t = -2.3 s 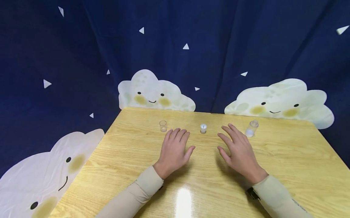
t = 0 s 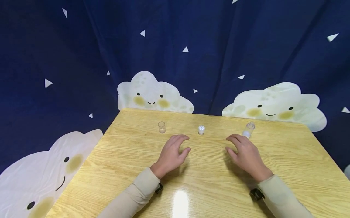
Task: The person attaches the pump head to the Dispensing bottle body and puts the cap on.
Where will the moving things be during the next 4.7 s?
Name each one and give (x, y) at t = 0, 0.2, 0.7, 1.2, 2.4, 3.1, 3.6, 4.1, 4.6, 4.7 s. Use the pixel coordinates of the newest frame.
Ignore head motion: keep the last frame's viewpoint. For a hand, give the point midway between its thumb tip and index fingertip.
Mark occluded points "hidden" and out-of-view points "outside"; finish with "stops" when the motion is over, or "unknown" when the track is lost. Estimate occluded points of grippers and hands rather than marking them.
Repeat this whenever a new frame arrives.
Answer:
right hand: (228, 144) (232, 142) (245, 140) (248, 139) (253, 130) (247, 128) stops

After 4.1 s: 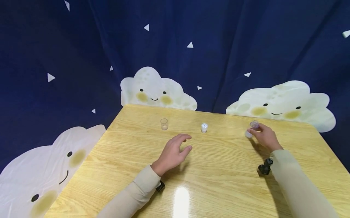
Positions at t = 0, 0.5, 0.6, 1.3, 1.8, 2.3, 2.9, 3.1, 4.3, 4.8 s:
clear dispensing bottle body: (252, 129) (252, 131) (252, 131) (250, 131) (243, 131) (232, 133) (226, 138) (225, 137) (225, 142) (226, 142)
left hand: (193, 142) (194, 142) (193, 142) (194, 143) (194, 143) (192, 141) (190, 141) (190, 141) (191, 133) (195, 127)
right hand: (250, 129) (251, 128) (251, 129) (249, 128) (242, 128) (231, 130) (222, 137) (222, 137) (221, 140) (222, 141)

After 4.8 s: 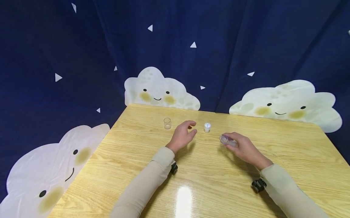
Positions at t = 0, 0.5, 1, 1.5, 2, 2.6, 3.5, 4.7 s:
white pump head: (207, 127) (207, 127) (207, 127) (207, 127) (208, 126) (208, 127) (207, 127) (189, 128)
left hand: (198, 127) (199, 126) (202, 126) (206, 124) (211, 126) (211, 127) (210, 126) (193, 128)

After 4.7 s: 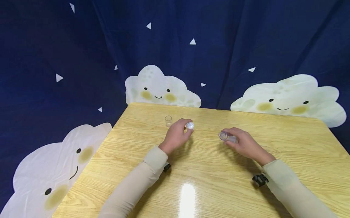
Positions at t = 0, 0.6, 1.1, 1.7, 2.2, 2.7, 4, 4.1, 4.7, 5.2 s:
clear dispensing bottle body: (229, 137) (229, 138) (228, 139) (222, 137) (220, 137) stops
white pump head: (190, 126) (192, 134) (191, 134) (191, 133) (193, 133) (197, 134) (204, 137) stops
left hand: (194, 126) (196, 133) (194, 132) (195, 132) (197, 132) (201, 133) (208, 136) (208, 136) (207, 129) (206, 137)
right hand: (224, 137) (225, 137) (224, 138) (219, 136) (216, 136) stops

